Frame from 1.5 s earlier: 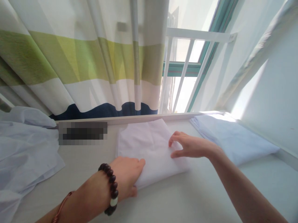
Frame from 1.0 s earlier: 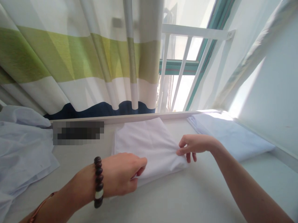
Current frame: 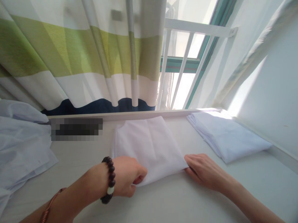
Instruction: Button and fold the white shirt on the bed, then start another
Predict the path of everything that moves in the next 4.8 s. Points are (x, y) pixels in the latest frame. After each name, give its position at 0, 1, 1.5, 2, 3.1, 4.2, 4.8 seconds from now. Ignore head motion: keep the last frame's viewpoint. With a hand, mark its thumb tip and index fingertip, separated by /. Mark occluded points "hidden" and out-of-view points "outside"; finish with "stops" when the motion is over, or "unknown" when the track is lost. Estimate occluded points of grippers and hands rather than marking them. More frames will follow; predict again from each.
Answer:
folded white shirt: (147, 150) (147, 156) (143, 155) stops
left hand: (130, 191)/(134, 188) (142, 138)/(138, 127) (123, 131)/(120, 132) (118, 134)/(121, 130) (133, 134)/(129, 124) (147, 164)/(141, 142) (135, 120)/(134, 124)
right hand: (187, 167)/(189, 173) (183, 162)/(177, 148) (161, 178)/(159, 178) (161, 182)/(149, 186) (152, 126)/(156, 119) (147, 136)/(154, 125) (147, 118)/(146, 123)

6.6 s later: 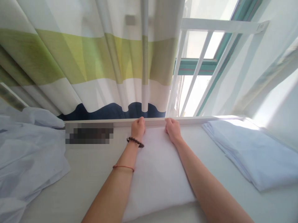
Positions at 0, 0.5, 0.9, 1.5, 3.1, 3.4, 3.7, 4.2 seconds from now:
folded white shirt: (157, 170) (156, 170) (158, 168) (158, 168) (158, 168) (153, 169) (164, 165) (193, 145)
left hand: (144, 115)/(142, 122) (146, 119)/(144, 126) (157, 143)/(156, 140) (150, 145)/(148, 134) (144, 151)/(141, 136) (136, 147)/(126, 149) (141, 149)/(125, 166) (163, 139)/(169, 141)
right hand: (166, 117)/(169, 123) (165, 116)/(169, 122) (161, 134)/(158, 133) (162, 144)/(167, 129) (176, 144)/(180, 148) (174, 147)/(172, 148) (180, 130)/(172, 123) (217, 120)/(204, 120)

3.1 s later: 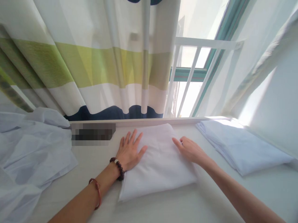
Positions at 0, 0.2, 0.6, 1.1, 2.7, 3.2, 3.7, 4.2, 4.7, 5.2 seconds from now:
folded white shirt: (156, 161) (153, 162) (162, 155) (187, 138) (234, 138) (244, 137) stops
left hand: (145, 146)/(141, 134) (137, 142)/(128, 145) (143, 143)/(129, 158) (161, 134)/(167, 136) unknown
right hand: (173, 139)/(176, 143) (171, 140)/(169, 143) (175, 123)/(169, 119) (204, 116)/(195, 117) (233, 126)/(236, 120) (249, 124)/(244, 121) (248, 136)/(238, 134) (243, 132)/(239, 125) (246, 142)/(245, 135) (176, 146)/(173, 145)

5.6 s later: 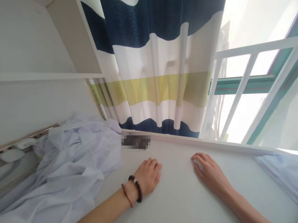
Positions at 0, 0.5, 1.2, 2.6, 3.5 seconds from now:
crumpled white shirt: (58, 198) (58, 198) outside outside (185, 182)
left hand: (159, 174)/(161, 170) (137, 173)/(142, 167) (101, 181)/(96, 181) (115, 150)/(119, 153) (101, 169)/(101, 163)
right hand: (196, 162)/(192, 160) (193, 166)/(191, 163) (194, 168)/(191, 164) (136, 205)/(133, 199) (211, 146)/(208, 142)

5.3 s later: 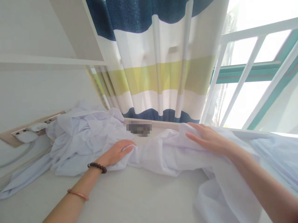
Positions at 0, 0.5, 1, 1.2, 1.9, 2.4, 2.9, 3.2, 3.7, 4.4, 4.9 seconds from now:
crumpled white shirt: (193, 155) (187, 155) (188, 154) (185, 154) (197, 162) (198, 162) (199, 162) (197, 160) (195, 160) (191, 159) (198, 157)
left hand: (131, 147)/(134, 147) (126, 150)/(123, 149) (171, 143)/(168, 136) (169, 140)/(168, 137) (161, 144)/(158, 146) (171, 148)/(172, 136) (180, 139)/(180, 138) (176, 137)/(173, 135) (180, 127)/(179, 125) (175, 122)/(177, 122) (171, 146)/(170, 142)
right hand: (187, 133)/(186, 124) (182, 144)/(182, 144) (191, 134)/(191, 139) (195, 130)/(194, 136) (248, 125)/(247, 112) (211, 151)/(206, 146) (211, 143)/(208, 144) (209, 131)/(208, 131) (207, 132)/(207, 132) (211, 145)/(207, 147) (216, 122)/(214, 132)

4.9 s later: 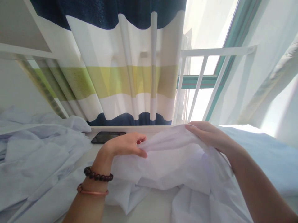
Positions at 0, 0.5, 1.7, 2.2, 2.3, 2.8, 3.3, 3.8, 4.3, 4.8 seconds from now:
crumpled white shirt: (172, 161) (170, 160) (175, 157) (175, 149) (176, 143) (177, 150) (177, 147) (179, 149) stops
left hand: (147, 155)/(146, 150) (138, 123)/(133, 123) (153, 152)/(155, 139) (147, 116)/(147, 118) (142, 108)/(141, 110) (160, 148)/(152, 149) unknown
right hand: (184, 125)/(183, 133) (202, 144)/(204, 147) (192, 120)/(186, 118) unknown

